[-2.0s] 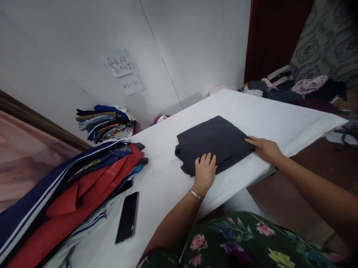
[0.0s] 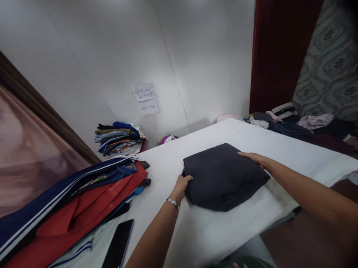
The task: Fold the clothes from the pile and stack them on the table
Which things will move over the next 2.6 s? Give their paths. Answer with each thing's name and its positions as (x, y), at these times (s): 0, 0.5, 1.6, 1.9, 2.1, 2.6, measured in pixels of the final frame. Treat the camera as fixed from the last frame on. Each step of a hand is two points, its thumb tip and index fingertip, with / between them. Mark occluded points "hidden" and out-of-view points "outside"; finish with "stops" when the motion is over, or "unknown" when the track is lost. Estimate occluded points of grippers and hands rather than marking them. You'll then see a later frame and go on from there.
dark gray folded garment: (224, 176) (208, 189) (214, 188) (211, 184) (203, 197) (203, 197)
left hand: (193, 176)/(189, 171) (181, 165)/(178, 156) (189, 190)/(187, 186) (178, 180)/(179, 176) (176, 180)/(177, 181) (164, 219)/(159, 216)
right hand: (238, 154)/(237, 161) (233, 191)/(230, 189) (214, 159)/(217, 166) (218, 166)/(217, 164) (225, 189)/(222, 183) (217, 159)/(215, 164)

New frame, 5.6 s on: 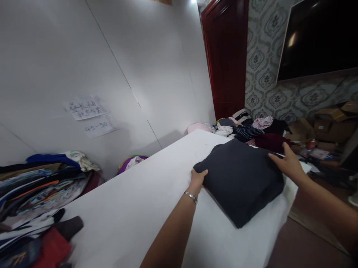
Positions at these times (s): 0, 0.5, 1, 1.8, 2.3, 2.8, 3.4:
left hand: (208, 169)/(200, 167) (212, 160)/(210, 160) (209, 161)/(208, 162) (207, 161)/(208, 163) (206, 161)/(207, 161) (230, 172)/(223, 165) (233, 173)/(225, 165)
right hand: (268, 153)/(276, 142) (214, 145)/(212, 144) (211, 154)/(218, 152) (218, 149)/(221, 146) (225, 152)/(224, 149) (232, 144)/(229, 141) (252, 158)/(251, 154)

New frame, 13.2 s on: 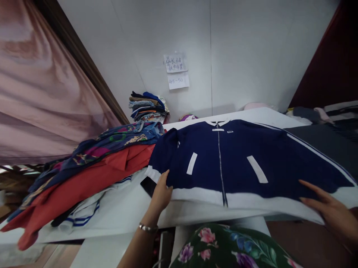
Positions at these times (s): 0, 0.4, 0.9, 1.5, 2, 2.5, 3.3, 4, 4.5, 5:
navy zip jacket with white trim: hidden (222, 163) (219, 165) (221, 164) (219, 164) (216, 166) (213, 163) (207, 163) (204, 163) (202, 161)

